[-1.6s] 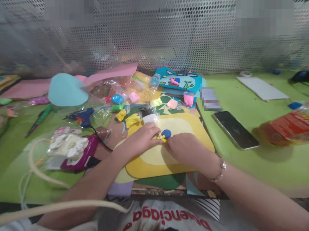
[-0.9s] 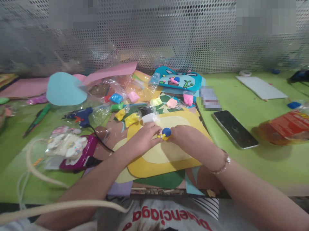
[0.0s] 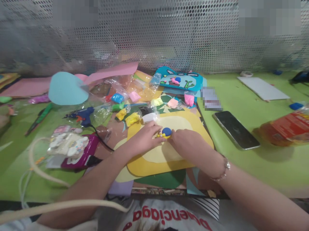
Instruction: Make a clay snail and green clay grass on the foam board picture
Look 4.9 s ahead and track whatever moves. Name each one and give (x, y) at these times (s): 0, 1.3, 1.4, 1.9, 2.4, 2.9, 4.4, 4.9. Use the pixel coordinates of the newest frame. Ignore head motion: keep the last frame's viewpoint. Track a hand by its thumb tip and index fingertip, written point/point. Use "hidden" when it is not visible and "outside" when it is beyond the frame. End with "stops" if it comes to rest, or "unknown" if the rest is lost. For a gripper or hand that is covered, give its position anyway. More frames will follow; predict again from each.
small plastic bag of white clay: (150, 117) (150, 117) (150, 117) (150, 117) (150, 117) (150, 117) (162, 116) (160, 116)
left hand: (165, 140)/(165, 131) (156, 129)/(159, 122) (152, 128)/(160, 125) (155, 134)/(163, 136) (155, 135)/(162, 137) (155, 134)/(162, 137) (160, 125)/(159, 120) (157, 123)/(155, 123)
right hand: (177, 139)/(176, 144) (172, 139)/(178, 144) (172, 138)/(178, 143) (167, 139)/(177, 140) (173, 140)/(175, 142) (181, 144)/(176, 149) (172, 117)/(169, 115) (168, 121)/(165, 117)

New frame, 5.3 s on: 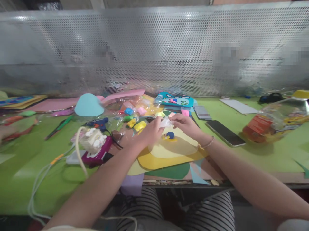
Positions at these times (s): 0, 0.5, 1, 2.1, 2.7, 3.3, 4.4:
left hand: (163, 128)/(164, 123) (170, 133)/(167, 128) (169, 129)/(167, 124) (170, 131)/(166, 129) (172, 129)/(169, 124) (173, 129)/(166, 128) (167, 123)/(163, 123)
right hand: (171, 123)/(167, 122) (170, 127)/(169, 126) (173, 121)/(173, 120) (171, 127)/(170, 125) (173, 127)/(174, 127) (172, 127)/(171, 124) (174, 123)/(174, 121)

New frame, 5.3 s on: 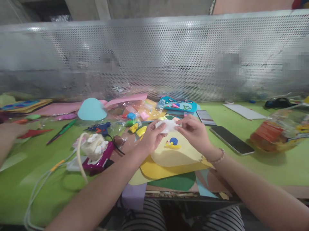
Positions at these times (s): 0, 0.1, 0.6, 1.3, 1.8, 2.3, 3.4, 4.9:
left hand: (168, 126)/(165, 124) (169, 126)/(165, 125) (168, 126)/(164, 126) (167, 124)/(163, 123) (167, 130)/(164, 133) (167, 125)/(164, 124) (167, 130)/(162, 134) (168, 131)/(164, 135)
right hand: (177, 127)/(176, 126) (176, 127)/(176, 127) (176, 127)/(174, 128) (176, 126)/(174, 125) (177, 128)/(174, 130) (180, 124)/(179, 131) (178, 130)/(175, 131) (177, 132)/(175, 134)

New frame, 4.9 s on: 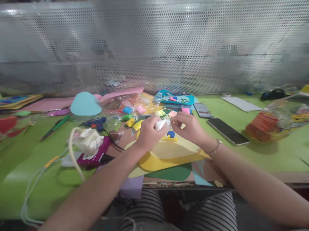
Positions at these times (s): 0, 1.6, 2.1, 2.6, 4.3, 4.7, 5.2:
small plastic bag of white clay: (163, 124) hidden hidden (151, 114) (157, 120) stops
right hand: (174, 124)/(171, 127) (104, 118)/(100, 112) unknown

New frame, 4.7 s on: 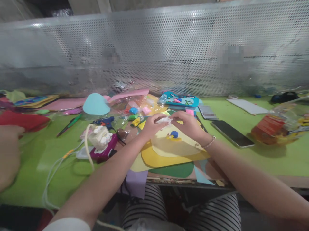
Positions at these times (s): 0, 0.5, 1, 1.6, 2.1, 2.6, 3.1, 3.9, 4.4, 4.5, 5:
small plastic bag of white clay: (164, 120) (162, 121) (163, 125) (155, 118) (159, 124) stops
left hand: (169, 123)/(168, 117) (166, 118)/(165, 117) (170, 122)/(168, 120) (158, 116)/(156, 116) (157, 122)/(157, 117) (161, 128)/(162, 123) (156, 125)/(160, 122) (159, 123)/(163, 122) stops
right hand: (172, 121)/(170, 120) (186, 105)/(186, 105) (169, 123)/(167, 125) (177, 112)/(177, 111) (177, 113)/(177, 113) (173, 118)/(173, 117) (171, 119)/(173, 119) (169, 129)/(166, 130) (175, 133)/(164, 136) stops

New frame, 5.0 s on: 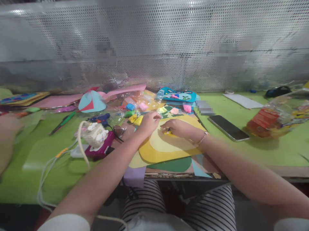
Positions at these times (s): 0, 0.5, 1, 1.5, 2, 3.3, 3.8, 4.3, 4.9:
left hand: (157, 120)/(161, 119) (157, 120)/(160, 119) (155, 121)/(157, 116) (153, 123)/(153, 118) (154, 124)/(153, 120) (153, 123)/(153, 119) (155, 124)/(154, 117) (162, 122)/(163, 113) (162, 124)/(165, 117)
right hand: (171, 129)/(161, 130) (174, 128)/(161, 129) (173, 129)/(162, 132) (172, 129)/(163, 133) (172, 130)/(162, 134) (173, 130)/(165, 133) (172, 128)/(163, 131) (168, 117)/(165, 117) (169, 121)/(168, 121)

